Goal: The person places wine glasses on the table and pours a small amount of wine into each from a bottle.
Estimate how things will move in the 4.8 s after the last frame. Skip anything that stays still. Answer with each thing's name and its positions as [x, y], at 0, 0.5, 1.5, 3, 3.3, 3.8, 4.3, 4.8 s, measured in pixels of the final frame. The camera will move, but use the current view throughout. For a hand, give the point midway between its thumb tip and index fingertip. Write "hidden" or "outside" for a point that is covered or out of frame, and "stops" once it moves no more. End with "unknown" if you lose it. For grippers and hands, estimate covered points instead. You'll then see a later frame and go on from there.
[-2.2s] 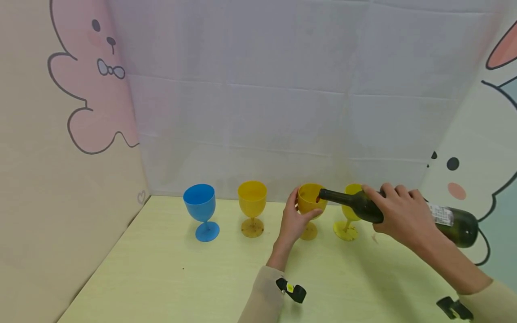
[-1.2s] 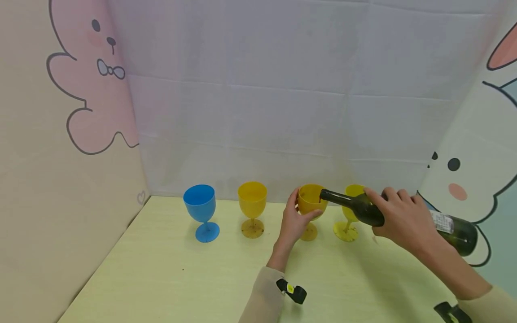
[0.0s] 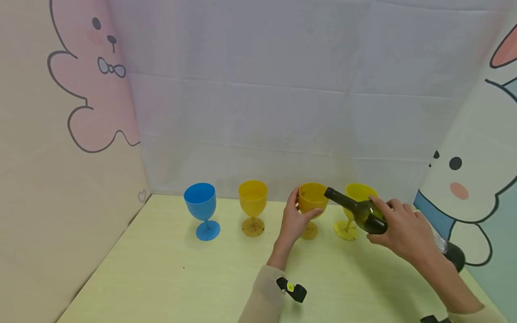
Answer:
dark green wine bottle: [397, 228] [393, 231] [388, 234] [380, 225] stops
left hand: [310, 196] [309, 196] [309, 196] [308, 194] [307, 186] [308, 187] [281, 182] [255, 183]
right hand: [368, 219] [367, 220] [370, 218] [371, 208] [371, 207] [368, 208] stops

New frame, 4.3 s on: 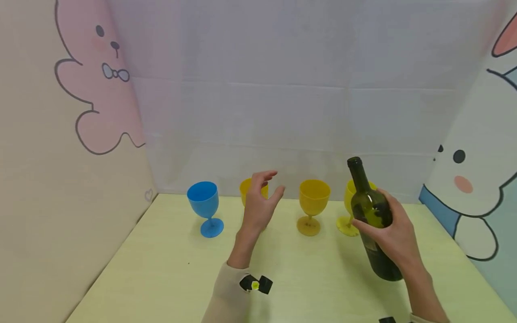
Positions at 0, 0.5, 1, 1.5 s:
left hand: [280, 180] [255, 181] [248, 182] [249, 186]

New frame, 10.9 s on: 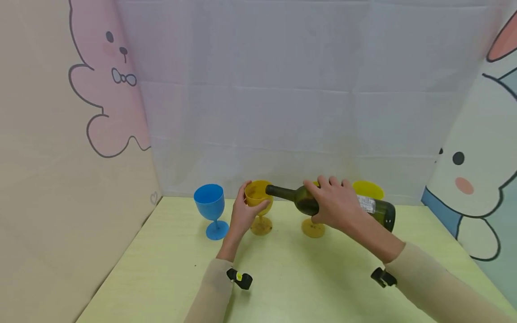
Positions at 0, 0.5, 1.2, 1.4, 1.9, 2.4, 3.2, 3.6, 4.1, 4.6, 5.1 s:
dark green wine bottle: [332, 204] [331, 206] [331, 211] [330, 212] [330, 220] [331, 224] [333, 227] [336, 227] [335, 226] [334, 227] [330, 226]
left hand: [258, 190] [258, 190] [258, 186] [257, 186] [249, 192] [231, 196] [207, 193] [201, 191] [200, 194] [205, 194] [208, 194]
right hand: [305, 203] [305, 202] [308, 204] [308, 206] [314, 209] [317, 211] [320, 214] [323, 213] [323, 213] [321, 214] [318, 215]

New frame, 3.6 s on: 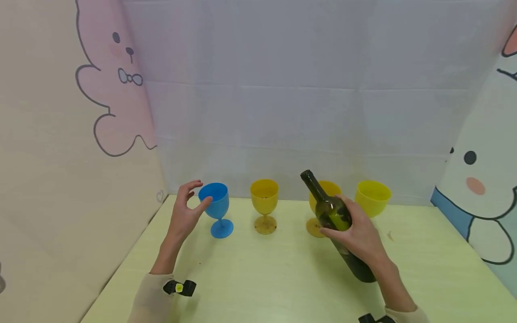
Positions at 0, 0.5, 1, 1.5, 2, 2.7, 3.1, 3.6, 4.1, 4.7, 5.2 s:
dark green wine bottle: [340, 227] [339, 227] [338, 227] [334, 227] [322, 224] [303, 209] [293, 200] [280, 197] [277, 196] [274, 195] [273, 190]
right hand: [327, 213] [327, 213] [325, 214] [322, 215] [307, 213] [288, 200] [274, 196] [262, 194] [256, 197] [255, 197] [253, 193]

